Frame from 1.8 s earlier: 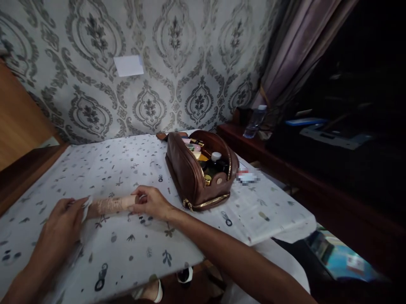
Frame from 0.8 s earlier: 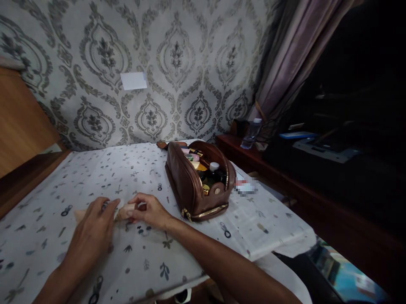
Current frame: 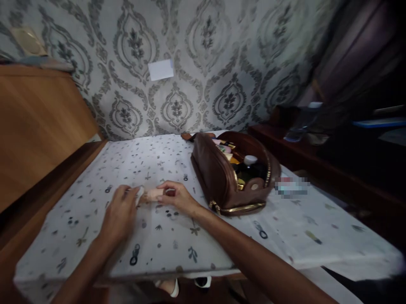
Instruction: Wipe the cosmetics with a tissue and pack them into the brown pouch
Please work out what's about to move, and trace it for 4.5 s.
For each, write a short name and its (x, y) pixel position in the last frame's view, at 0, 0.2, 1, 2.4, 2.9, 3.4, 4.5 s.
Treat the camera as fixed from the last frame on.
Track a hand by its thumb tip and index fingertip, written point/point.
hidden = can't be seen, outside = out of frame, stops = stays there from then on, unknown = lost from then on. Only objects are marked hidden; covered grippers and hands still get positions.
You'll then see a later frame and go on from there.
peach cosmetic tube: (145, 197) (139, 197) (140, 200) (149, 202) (139, 205) (138, 194) (151, 167)
white tissue: (140, 195) (154, 195) (120, 201) (143, 201) (123, 213) (96, 229) (160, 195)
left hand: (132, 196)/(139, 189) (146, 197)/(154, 190) (119, 199)/(123, 192) (154, 205)/(150, 195) (130, 216)/(123, 208) (119, 192)/(113, 204) (146, 171)/(152, 173)
right hand: (156, 198)/(157, 190) (156, 195)/(156, 191) (154, 202)/(157, 194) (154, 210)/(157, 196) (155, 208)/(155, 194) (159, 193)/(161, 183) (154, 199)/(157, 187)

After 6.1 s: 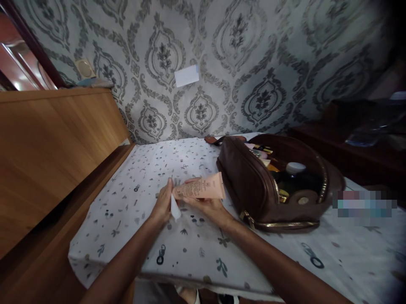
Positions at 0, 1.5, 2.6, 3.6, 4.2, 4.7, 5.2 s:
peach cosmetic tube: (199, 188) (213, 181) (200, 205) (275, 237) (308, 143) (278, 151) (269, 157)
white tissue: hidden (186, 203) (196, 224) hidden hidden hidden (183, 211)
right hand: (184, 198)/(186, 183) (189, 188)/(196, 188) (209, 245)/(209, 225) (352, 298)/(304, 252) (332, 151)/(320, 143) (278, 153)/(280, 160) (282, 167)/(282, 166)

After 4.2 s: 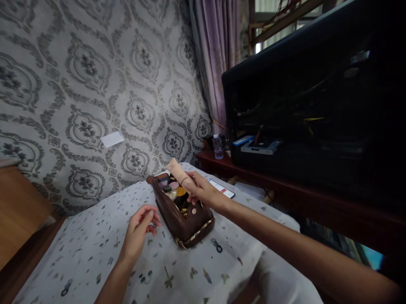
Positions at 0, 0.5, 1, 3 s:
peach cosmetic tube: (181, 177) (178, 183) (176, 187) (180, 189)
left hand: (155, 209)/(157, 211) (155, 232)/(158, 235) (160, 238)/(163, 242) (155, 184)/(153, 179)
right hand: (180, 183)/(181, 178) (172, 187)/(177, 189) (177, 194)/(181, 192) unknown

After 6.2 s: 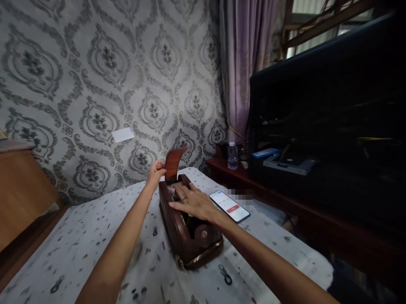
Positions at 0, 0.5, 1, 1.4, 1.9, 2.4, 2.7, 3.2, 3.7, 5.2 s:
brown leather pouch: (190, 224) (191, 226) (190, 226) (190, 226) (189, 224) (186, 223) (186, 224) (185, 223) stops
left hand: (167, 171)/(168, 163) (176, 185)/(187, 178) (173, 185)/(181, 180) (171, 193)/(180, 185) (198, 233)/(197, 209) (200, 236)/(192, 209) (178, 210)/(171, 190) (181, 208)/(177, 192) (175, 205)/(177, 193) (172, 207)/(178, 196)

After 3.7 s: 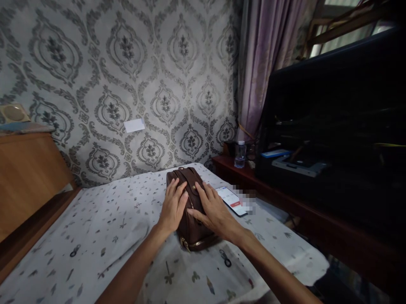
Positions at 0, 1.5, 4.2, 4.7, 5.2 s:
right hand: (187, 210)/(194, 185) (185, 200)/(192, 182) (183, 206)/(186, 188) (184, 205)/(195, 183) (180, 208)/(191, 187)

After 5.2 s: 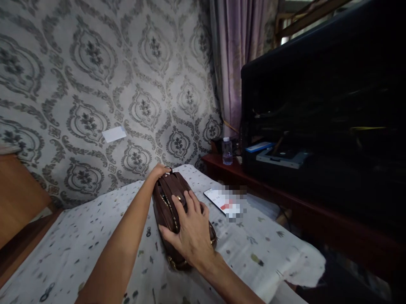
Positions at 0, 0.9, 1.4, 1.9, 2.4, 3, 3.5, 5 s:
right hand: (161, 224)/(173, 197) (164, 219)/(176, 195) (163, 219)/(176, 194) (165, 218)/(176, 194) (161, 217)/(169, 197) (164, 215)/(169, 197) (162, 216)/(169, 199) (165, 218)/(175, 195)

